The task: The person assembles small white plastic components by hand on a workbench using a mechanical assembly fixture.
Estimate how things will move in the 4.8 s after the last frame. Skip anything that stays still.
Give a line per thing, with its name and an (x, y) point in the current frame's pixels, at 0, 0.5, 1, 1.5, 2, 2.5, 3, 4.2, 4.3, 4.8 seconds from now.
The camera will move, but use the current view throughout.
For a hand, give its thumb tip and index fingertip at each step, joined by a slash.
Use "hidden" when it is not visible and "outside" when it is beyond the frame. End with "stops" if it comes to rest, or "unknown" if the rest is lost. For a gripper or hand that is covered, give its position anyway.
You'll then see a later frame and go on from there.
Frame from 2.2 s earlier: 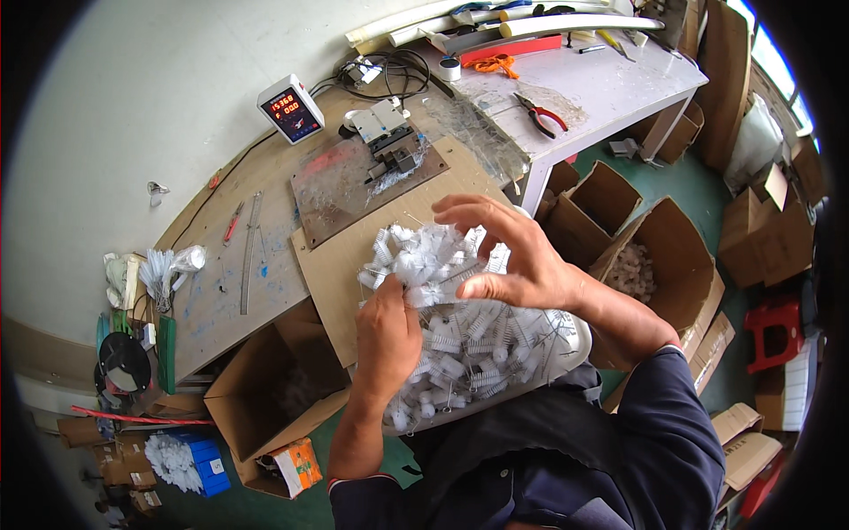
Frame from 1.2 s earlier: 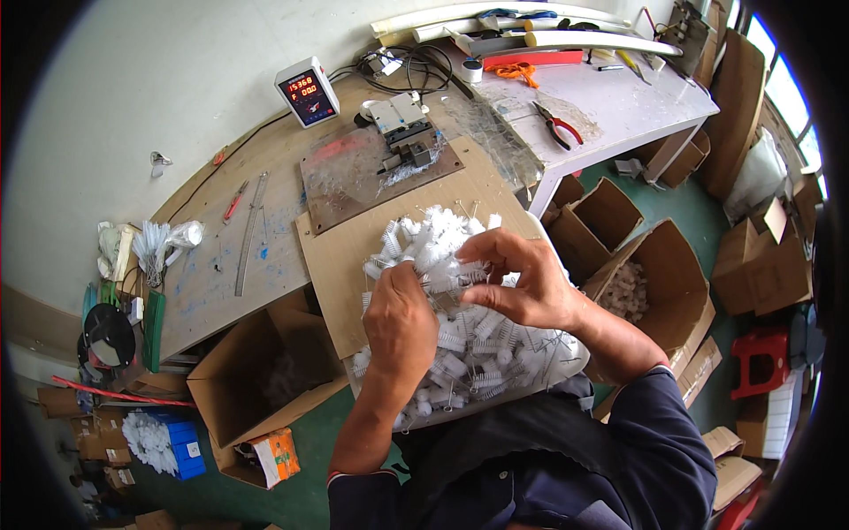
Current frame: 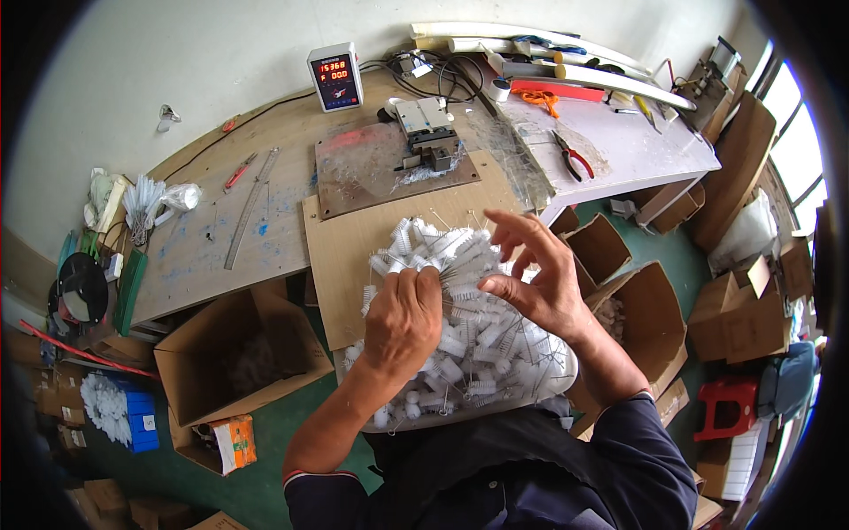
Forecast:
bunch of white bristle brushes: (459, 260) (447, 288) (198, 354) hidden hidden hidden hidden hidden hidden hidden
small white wire brush: hidden hidden hidden hidden (478, 209) (438, 174) (432, 164) (428, 160) (429, 161) (397, 140)
small white wire brush: hidden hidden hidden hidden hidden hidden hidden (462, 201) (456, 195) (433, 168)
left hand: (419, 286)/(427, 277) (424, 313)/(427, 308) (208, 372)/(201, 373) (268, 307)/(262, 298) (412, 272)/(404, 249) (387, 229)/(387, 220) (396, 178)/(391, 177) (409, 167)/(405, 162) (412, 172)/(409, 164) (384, 164)/(380, 164)
right hand: (484, 277)/(492, 228) (463, 292)/(456, 262) (511, 201)/(511, 203) (486, 217)/(480, 218) (499, 196)/(507, 197) (450, 188)/(460, 194) (439, 178)/(446, 185) (484, 190)/(492, 189) (477, 198)/(487, 197) (443, 182)/(449, 188)

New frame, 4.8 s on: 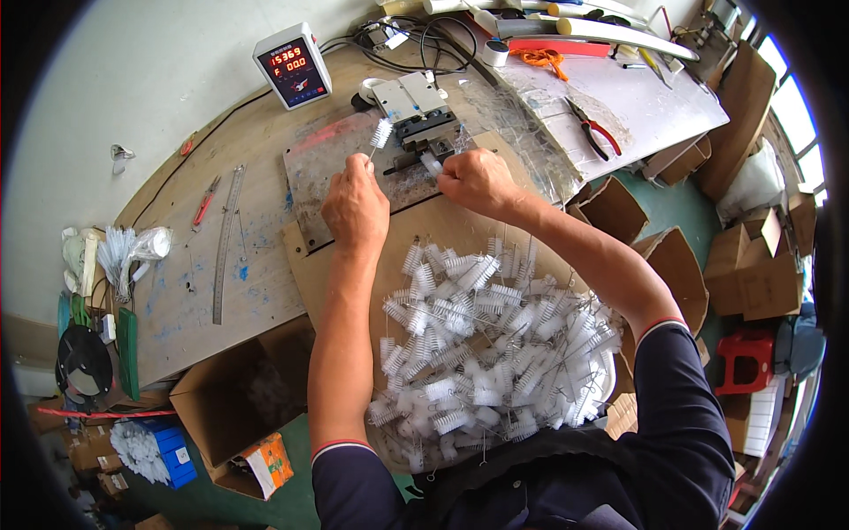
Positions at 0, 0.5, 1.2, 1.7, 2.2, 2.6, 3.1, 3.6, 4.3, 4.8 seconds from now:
small white wire brush: (381, 135) (397, 138) (420, 143) (427, 145) (389, 138) (390, 137) (407, 136) (417, 140) stops
small white wire brush: (431, 163) (429, 158) hidden hidden (403, 137) (402, 136) (418, 137) (426, 141) hidden hidden
small white wire brush: hidden hidden (495, 247) (485, 210) (431, 166) (427, 160) hidden hidden hidden hidden
small white wire brush: hidden hidden hidden hidden hidden hidden hidden (493, 248) (479, 180) (489, 183)
left hand: (370, 168)/(365, 169) (380, 164)/(373, 163) (396, 163)/(391, 161) (405, 168)/(400, 164) (380, 166)/(377, 166) (381, 163)/(376, 162) (390, 161)/(386, 163) (397, 161)/(392, 163) (405, 169)/(400, 166) (404, 168)/(399, 166)
right hand: (446, 180)/(453, 184) (441, 174)/(448, 180) (508, 224)/(496, 222) (520, 205)/(526, 203) (451, 188)/(457, 190) (442, 183)/(451, 185) (430, 173)/(447, 180) (502, 248)/(487, 244) (489, 204)/(497, 193) (503, 196)/(511, 194)

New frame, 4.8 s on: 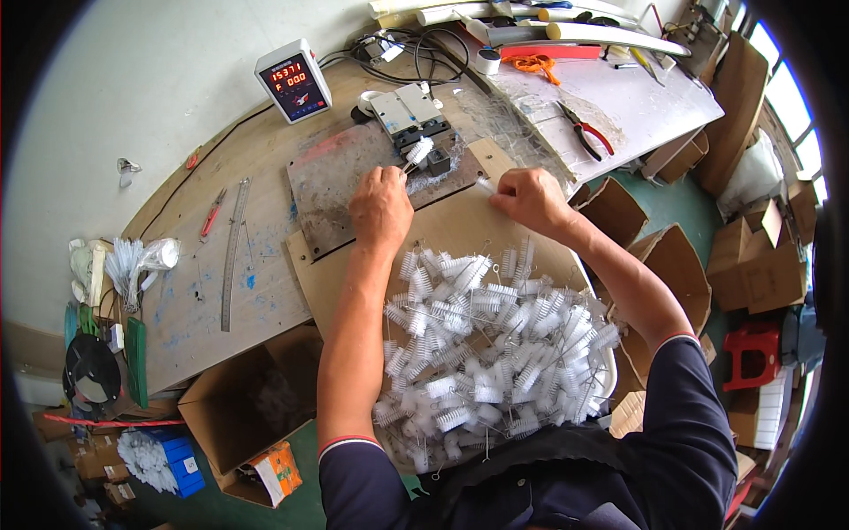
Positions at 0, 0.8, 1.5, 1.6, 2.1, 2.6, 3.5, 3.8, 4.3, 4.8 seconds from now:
small white wire brush: (418, 151) (382, 143) (410, 149) (408, 148) (417, 152) (407, 151) (372, 143) (392, 149) (402, 150) (401, 155)
small white wire brush: (486, 188) (424, 165) hidden hidden hidden hidden hidden hidden hidden hidden
small white wire brush: hidden hidden hidden hidden (453, 263) (435, 187) (425, 167) (425, 165) (423, 160) (422, 155)
left hand: (404, 177)/(398, 175) (376, 169)/(372, 168) (391, 169)/(389, 171) (390, 170)/(389, 171) (400, 173)/(396, 170) (391, 180)/(387, 178) (373, 170)/(367, 171) (383, 171)/(378, 171) stops
right hand: (500, 200)/(507, 197) (434, 179)/(441, 182) (448, 244)/(455, 239) (455, 247)/(460, 240) (475, 263)/(476, 255) (447, 198)/(459, 201) (435, 181)/(443, 187) (429, 184)/(442, 191) (455, 269)/(467, 254) (436, 165)/(435, 153)

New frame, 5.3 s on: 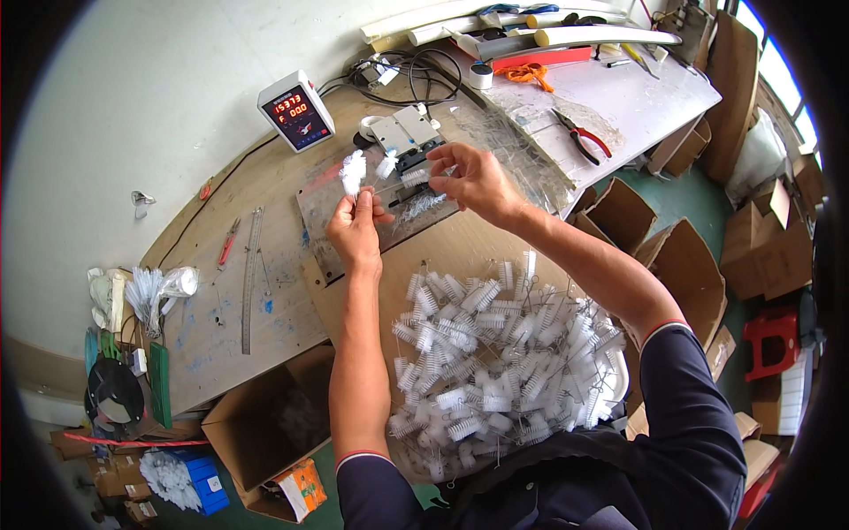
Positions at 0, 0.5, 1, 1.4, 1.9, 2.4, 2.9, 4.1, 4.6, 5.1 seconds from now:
small white wire brush: (353, 172) (379, 176) (413, 179) (435, 204) (431, 200) (432, 204) (412, 179) (411, 185) (260, 331) hidden
small white wire brush: (415, 178) (431, 189) (438, 183) (442, 186) (436, 188) (437, 195) (440, 193) (456, 178) (487, 214) (475, 219)
left hand: (366, 191)/(372, 190) (386, 195)/(392, 193) (395, 201)/(395, 189) (406, 205)/(413, 192) (405, 210)/(411, 191) (407, 210)/(418, 190) (411, 205)/(422, 203) (395, 205)/(397, 203) (284, 350)/(293, 351) (260, 441)/(257, 440)
right hand: (436, 178)/(434, 161) (443, 188)/(443, 185) (456, 185)/(445, 178) (454, 191)/(449, 182) (446, 205)/(439, 187) (450, 189)/(448, 188) (445, 202)/(435, 177) (471, 168)/(464, 166) (503, 198)/(494, 196) (483, 207)/(477, 203)

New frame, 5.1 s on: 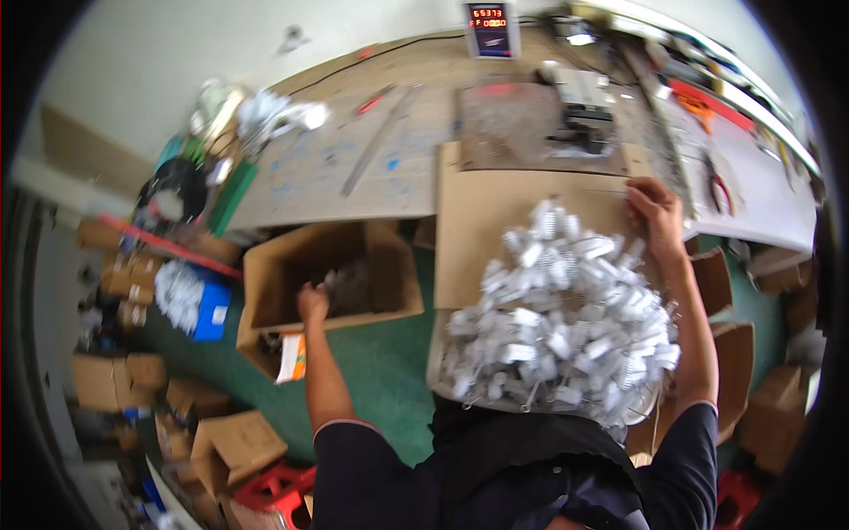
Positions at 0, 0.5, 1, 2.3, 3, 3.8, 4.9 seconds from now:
small white wire brush: (617, 195) (616, 197) (615, 197) (585, 143) stops
left hand: (308, 284)/(305, 283) (569, 191)/(575, 180) (595, 198)/(597, 192) (564, 154)/(561, 152) (559, 148)/(559, 143) stops
right hand: (628, 189)/(624, 183) (631, 202)/(632, 202) (630, 200)/(629, 199) (637, 197)/(633, 192) unknown

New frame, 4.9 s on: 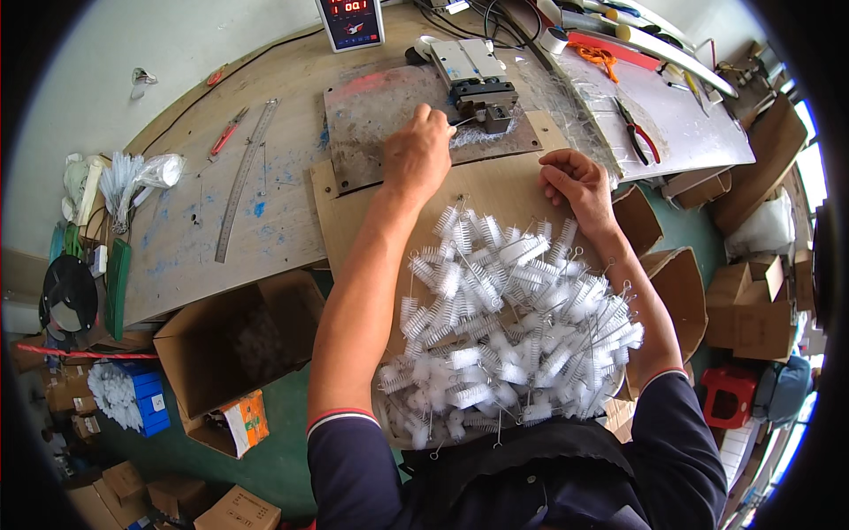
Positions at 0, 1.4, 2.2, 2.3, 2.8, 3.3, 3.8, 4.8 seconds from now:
small white wire brush: (475, 117) (470, 114) (514, 139) (513, 142) (500, 141) (464, 122) (471, 118) (476, 119)
left hand: (445, 128)/(436, 130) (434, 135)/(425, 136) (467, 153)/(471, 144) (467, 154)/(470, 144) (465, 155)/(468, 147) (428, 141)/(425, 138) (442, 133)/(439, 130) (447, 124)/(439, 127)

